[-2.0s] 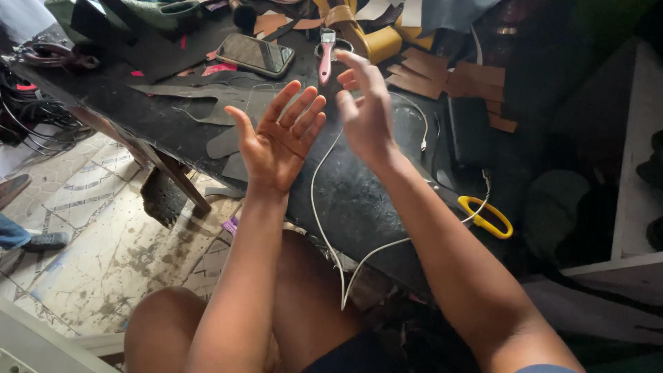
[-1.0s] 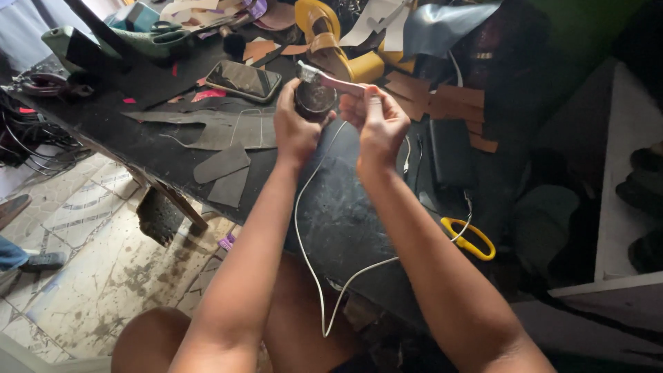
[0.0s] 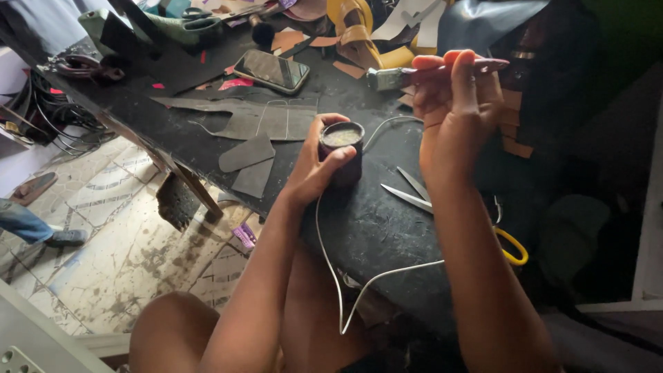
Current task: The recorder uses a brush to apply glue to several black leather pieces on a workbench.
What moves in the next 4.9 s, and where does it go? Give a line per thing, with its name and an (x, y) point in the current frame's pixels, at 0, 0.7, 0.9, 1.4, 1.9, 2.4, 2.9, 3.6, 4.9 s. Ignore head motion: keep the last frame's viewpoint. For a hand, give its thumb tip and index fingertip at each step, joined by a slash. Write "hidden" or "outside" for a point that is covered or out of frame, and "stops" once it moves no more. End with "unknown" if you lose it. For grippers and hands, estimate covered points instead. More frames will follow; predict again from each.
red-handled glue brush: (435, 73) (362, 91) (366, 87) (369, 85) (383, 119) (355, 136) (379, 135) (348, 130) (462, 47)
dark glue can with lid: (343, 152) (331, 160) (343, 163) (352, 167) (337, 168) (337, 167) (335, 163) (340, 164) (333, 155)
left hand: (352, 151)/(344, 123) (323, 144)/(330, 128) (354, 170)/(316, 105) (367, 190)/(326, 121) (321, 173)/(302, 122) (327, 185)/(303, 125) (320, 169)/(309, 116) (328, 172)/(318, 115) (317, 148)/(300, 100)
right hand: (467, 55)/(448, 60) (336, 131)/(337, 124) (346, 119)/(347, 115) (347, 114)/(347, 96) (385, 106)/(402, 87) (342, 127)/(354, 122) (373, 129)/(381, 118) (330, 154)/(341, 139) (481, 64)/(475, 62)

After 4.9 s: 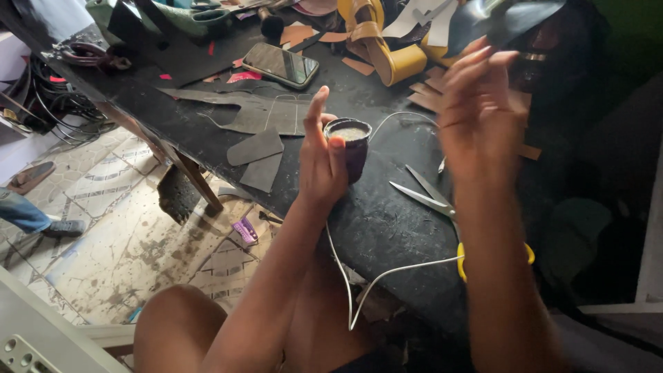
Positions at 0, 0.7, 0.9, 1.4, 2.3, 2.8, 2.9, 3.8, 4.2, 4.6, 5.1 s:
red-handled glue brush: (487, 41) (473, 62) (468, 61) (452, 73) (451, 74) (465, 72) (463, 73) (441, 151) (398, 196) (397, 195) (357, 229)
dark glue can with lid: (348, 148) (373, 83) (375, 83) (370, 86) stops
large forked black leather piece: (261, 112) (261, 112) (261, 112) (261, 112) (287, 85) (296, 149) (310, 181) (330, 242) (324, 245) (324, 245) (321, 227)
left hand: (336, 139)/(318, 91) (395, 77)/(342, 34) (395, 96)/(340, 40) (271, 126)/(249, 114) (252, 49)/(233, 20) (216, 124)/(191, 91) (252, 166)/(241, 153) (335, 254)/(338, 233) (322, 291)/(313, 248) (292, 258)/(291, 243) (309, 256)/(322, 225)
right hand: (506, 59)/(500, 56) (497, 69)/(490, 67) (491, 70)/(483, 71) (478, 69)/(467, 76) (476, 71)/(467, 75) (490, 70)/(481, 76) (489, 71)/(480, 76) (426, 150)/(426, 145) (398, 189)/(388, 197) (389, 192)/(384, 194) (346, 238)/(354, 234)

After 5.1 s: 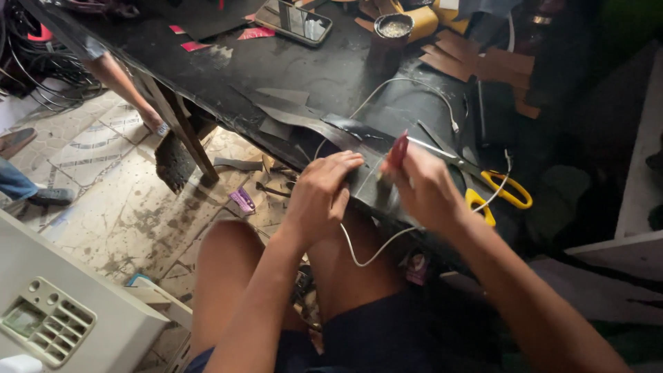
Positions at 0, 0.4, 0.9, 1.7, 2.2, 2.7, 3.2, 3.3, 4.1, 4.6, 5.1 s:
red-handled glue brush: (395, 161) (396, 169) (408, 162) (389, 154) (401, 144) (373, 193) (375, 173) (379, 192) (380, 188) (369, 177) (388, 204)
left hand: (346, 190)/(360, 160) (345, 185)/(353, 165) (348, 187)/(354, 168) (348, 187)/(352, 171) (337, 183)/(353, 173) stops
right hand: (384, 169)/(391, 166) (390, 172)/(394, 171) (392, 163)/(398, 161) (382, 159)/(390, 157) (387, 155)/(393, 156) (373, 181)/(375, 182) (370, 182)/(381, 175) (375, 195)/(384, 187) (370, 196)/(377, 186) (364, 186)/(371, 176) (388, 207)/(391, 196)

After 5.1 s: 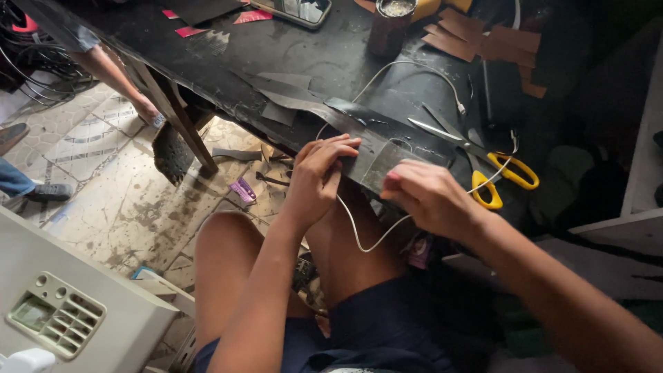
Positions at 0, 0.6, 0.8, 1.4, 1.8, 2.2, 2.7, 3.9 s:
red-handled glue brush: (392, 186) (445, 113) (440, 145) (418, 159) (412, 158) outside outside outside
large forked black leather piece: (368, 147) (370, 151) (369, 150) (371, 150) (367, 149) (371, 152) (386, 156) (386, 156)
left hand: (338, 164)/(352, 154) (338, 167)/(353, 157) (340, 167)/(353, 158) (339, 166)/(353, 157) (339, 165)/(352, 156) (340, 166)/(354, 155) (380, 67)/(379, 58) outside/(389, 11)
right hand: (392, 189)/(394, 178) (420, 127)/(418, 122) (421, 153)/(417, 148) (411, 156)/(415, 153) (408, 159)/(408, 157) outside outside (401, 1)/outside

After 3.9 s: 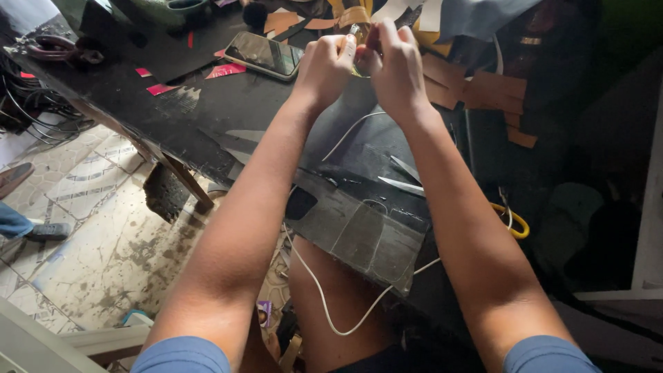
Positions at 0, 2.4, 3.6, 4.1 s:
red-handled glue brush: (371, 44) hidden (364, 239) (414, 213)
large forked black leather piece: (342, 223) (342, 223) (314, 223) (320, 226)
left hand: (353, 36)/(355, 55) (288, 177)/(298, 136) (300, 257)/(304, 246) (299, 255)/(302, 249)
right hand: (366, 45)/(377, 35) outside (359, 237)/(362, 234) (382, 221)/(392, 215)

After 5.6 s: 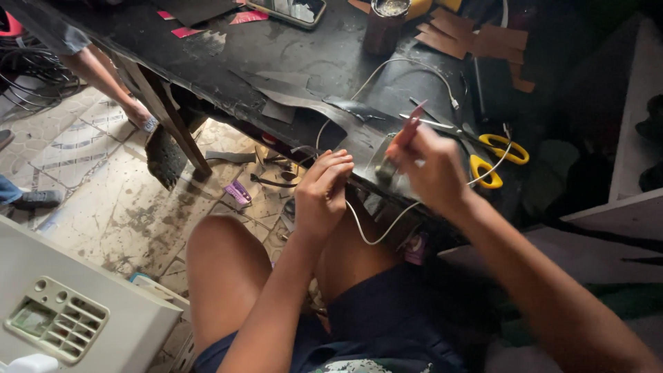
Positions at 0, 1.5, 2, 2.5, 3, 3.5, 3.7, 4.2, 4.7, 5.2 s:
red-handled glue brush: (402, 140) (401, 153) (410, 152) (422, 156) (483, 127) (437, 142) (432, 145) (432, 132) (427, 142) (424, 166)
right hand: (394, 143)/(399, 138) (394, 159)/(399, 152) (396, 164)/(402, 158) (408, 160)/(409, 155) (452, 137)/(455, 132) (425, 152)/(432, 147) (423, 154)/(429, 149) (418, 142)/(423, 139) (413, 156)/(420, 154) (412, 175)/(418, 171)

